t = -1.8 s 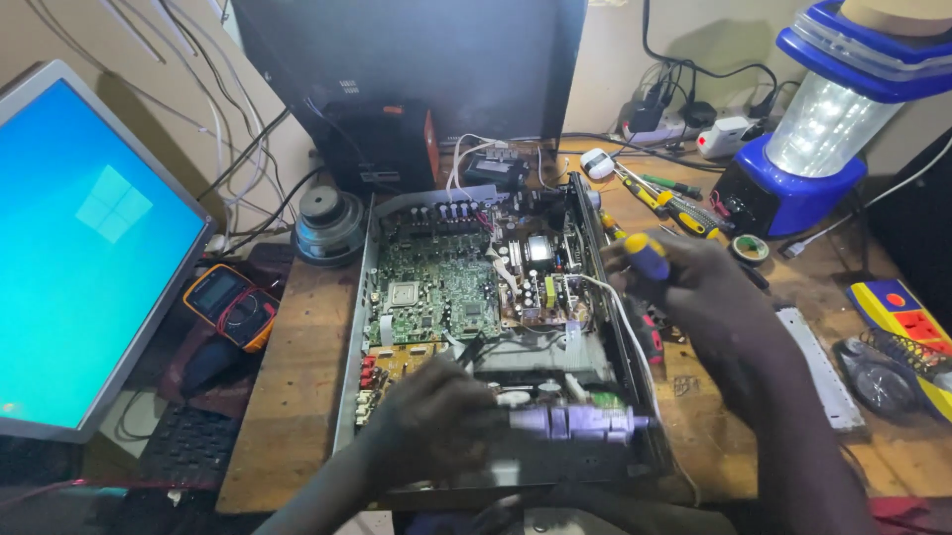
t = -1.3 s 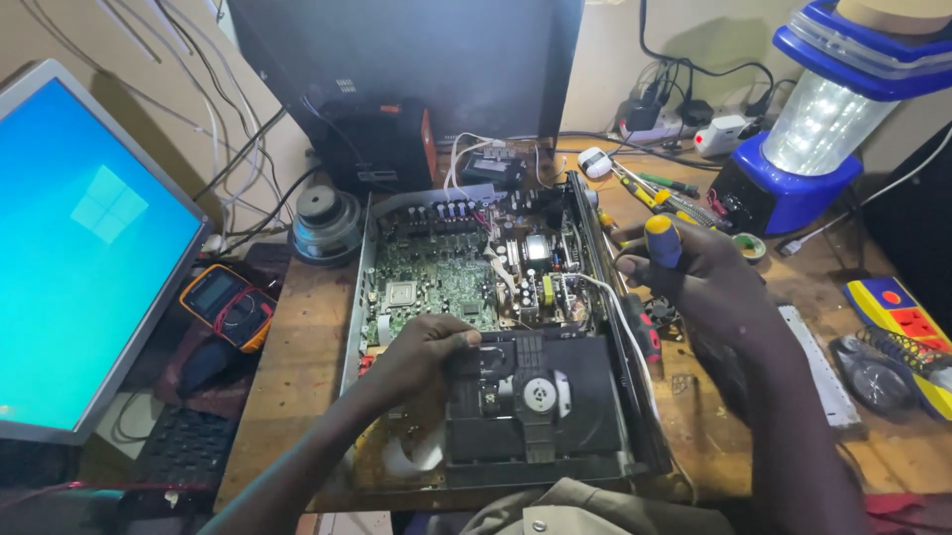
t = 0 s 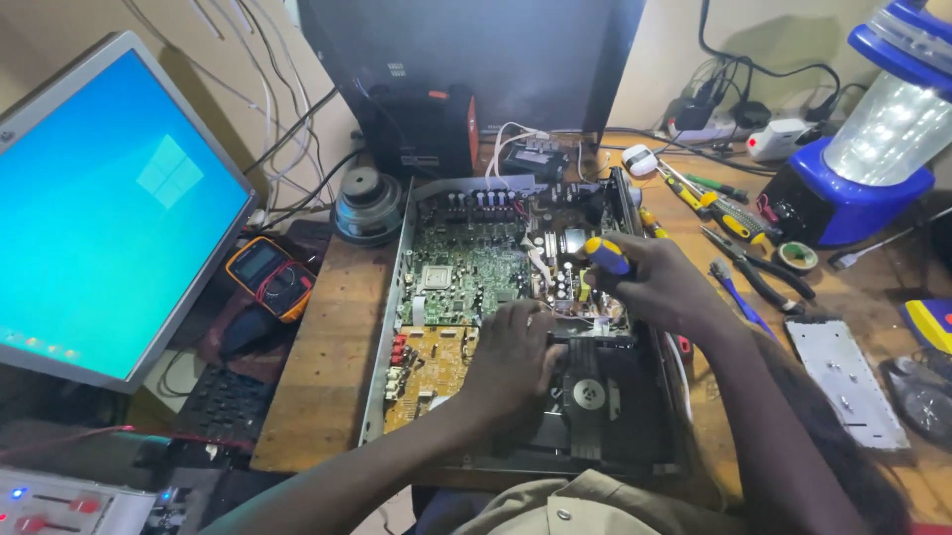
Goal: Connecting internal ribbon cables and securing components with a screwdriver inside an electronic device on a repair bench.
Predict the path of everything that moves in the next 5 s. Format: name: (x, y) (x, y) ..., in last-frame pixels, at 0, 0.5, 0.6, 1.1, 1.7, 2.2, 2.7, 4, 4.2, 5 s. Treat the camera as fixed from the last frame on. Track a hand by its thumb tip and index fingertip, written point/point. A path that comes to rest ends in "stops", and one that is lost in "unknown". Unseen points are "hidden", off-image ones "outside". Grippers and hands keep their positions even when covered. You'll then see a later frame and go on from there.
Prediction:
blue and yellow screwdriver: (608, 257) (632, 241) (629, 243) (652, 226) (773, 327) (874, 412) (850, 390) (833, 294) outside outside
small black cooling fan: (698, 319) (698, 319) (698, 319) (698, 319) (698, 319) (698, 319) (688, 306) (784, 293) (886, 288) (927, 294)
left hand: (565, 355)/(550, 325) (623, 426)/(606, 345) (625, 443)/(618, 362) (635, 428)/(632, 356) (629, 328)/(637, 312) (626, 321)/(636, 314) (632, 315)/(645, 308) (773, 300)/(785, 274) (810, 342)/(819, 334) (843, 404)/(843, 400)
right hand: (595, 284)/(587, 259) (609, 263)/(599, 245) (604, 262)/(595, 245) (619, 237)/(626, 207) (816, 225)/(800, 224) (715, 325)/(702, 289) (701, 315)/(688, 281) (785, 290)/(793, 264) (896, 294)/(904, 271) outside

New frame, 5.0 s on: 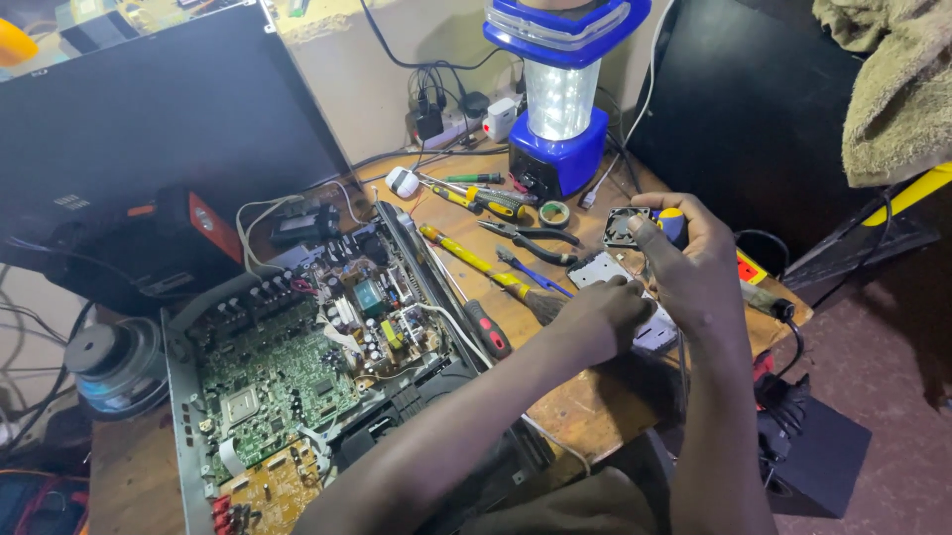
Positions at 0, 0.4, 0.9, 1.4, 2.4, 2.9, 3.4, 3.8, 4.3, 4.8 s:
blue and yellow screwdriver: (672, 227) (670, 228) (640, 240) (540, 272) (188, 324) (167, 319) (159, 332) (134, 334) (104, 337) (179, 335)
small black cooling fan: (625, 227) (623, 228) (598, 239) (500, 274) (180, 337) (166, 345) (161, 358) hidden hidden hidden
small screw: hidden hidden hidden (431, 333) (125, 376) (131, 366) (126, 371) hidden hidden hidden
left hand: (634, 324)/(635, 319) (629, 326)/(631, 315) (591, 313)/(595, 299) (436, 345)/(429, 334) (128, 374)/(115, 367) (133, 366)/(121, 361) (135, 364)/(119, 368) (51, 405)/(70, 396) (135, 371)/(129, 365) (175, 353)/(169, 349)
right hand: (633, 227)/(638, 207) (628, 225)/(634, 204) (604, 236)/(600, 225) (502, 275)/(496, 258) (177, 362)/(157, 338) (158, 352)/(142, 342) (142, 364)/(145, 363) (81, 422)/(112, 399) (107, 379)/(148, 363) (167, 359)/(146, 342)

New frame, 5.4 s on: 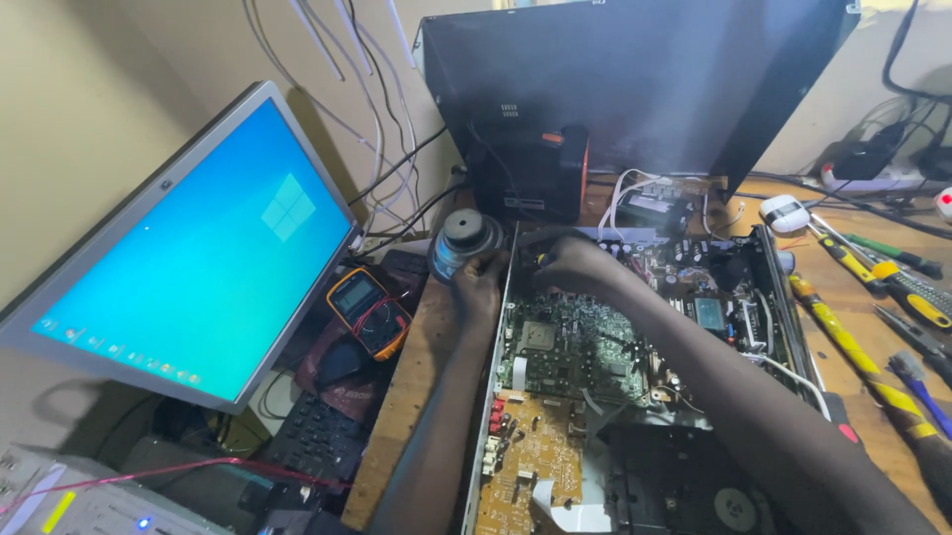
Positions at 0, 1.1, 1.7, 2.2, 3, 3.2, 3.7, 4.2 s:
blue and yellow screwdriver: (543, 259) (559, 249) (560, 248) (553, 249) (537, 258) (538, 255) stops
right hand: (528, 291)/(525, 270) (550, 272)/(538, 245) (545, 269)/(544, 252) (534, 269)/(530, 245) (519, 279)/(517, 262) (524, 276)/(522, 261) (518, 268)/(524, 254) (514, 269)/(518, 248)

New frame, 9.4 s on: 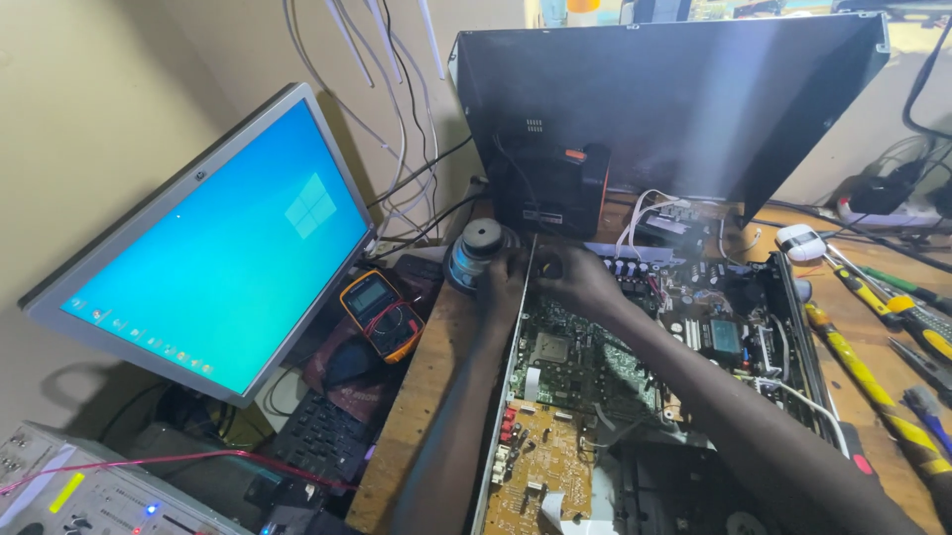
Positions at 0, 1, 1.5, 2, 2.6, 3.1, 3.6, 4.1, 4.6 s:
blue and yellow screwdriver: (552, 270) (551, 270) (551, 214) (558, 219) (492, 191) (543, 259) (541, 260) (544, 263) (564, 286)
open DVD player chassis with circuit boards: (650, 407) (650, 407) (650, 407) (650, 407) (650, 407) (650, 407) (650, 407) (650, 407) (679, 423)
left hand: (521, 253)/(528, 253) (522, 258)/(528, 250) (510, 257)/(511, 250) (531, 282)/(517, 259) (516, 254)/(519, 240) (481, 341)/(490, 324) (502, 330)/(509, 318) (519, 288)/(524, 277) (531, 310)/(536, 296)
right hand: (531, 285)/(531, 263) (526, 293)/(526, 273) (547, 221)/(555, 212) (547, 217)/(557, 203) (484, 207)/(490, 183) (530, 295)/(535, 271) (527, 291)/(525, 251) (526, 289)/(531, 257) (550, 313)/(547, 289)

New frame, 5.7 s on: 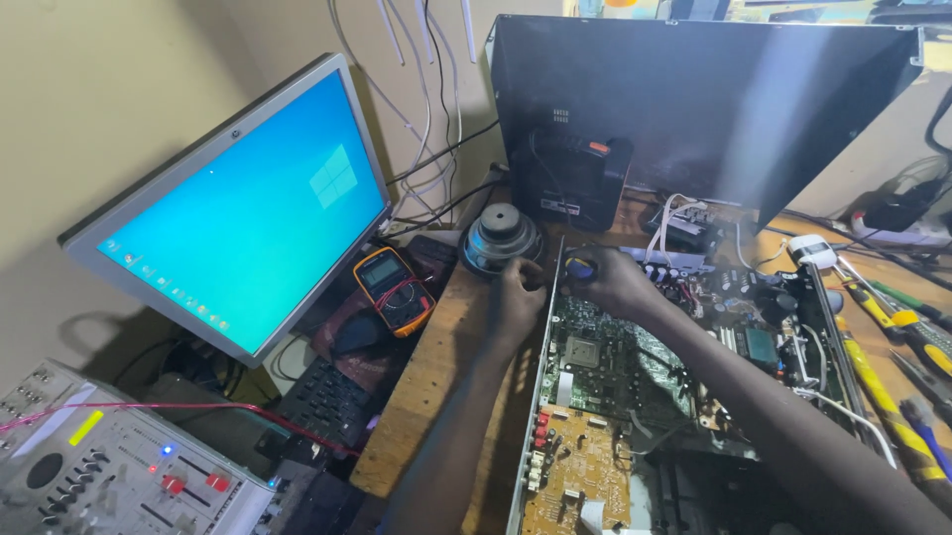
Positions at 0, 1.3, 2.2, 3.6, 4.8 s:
blue and yellow screwdriver: (580, 269) (583, 268) (587, 262) (438, 258) (440, 265)
left hand: (544, 291)/(542, 274) (547, 287)/(545, 270) (541, 296)/(540, 278) (453, 248)/(435, 253) (447, 252)/(443, 256)

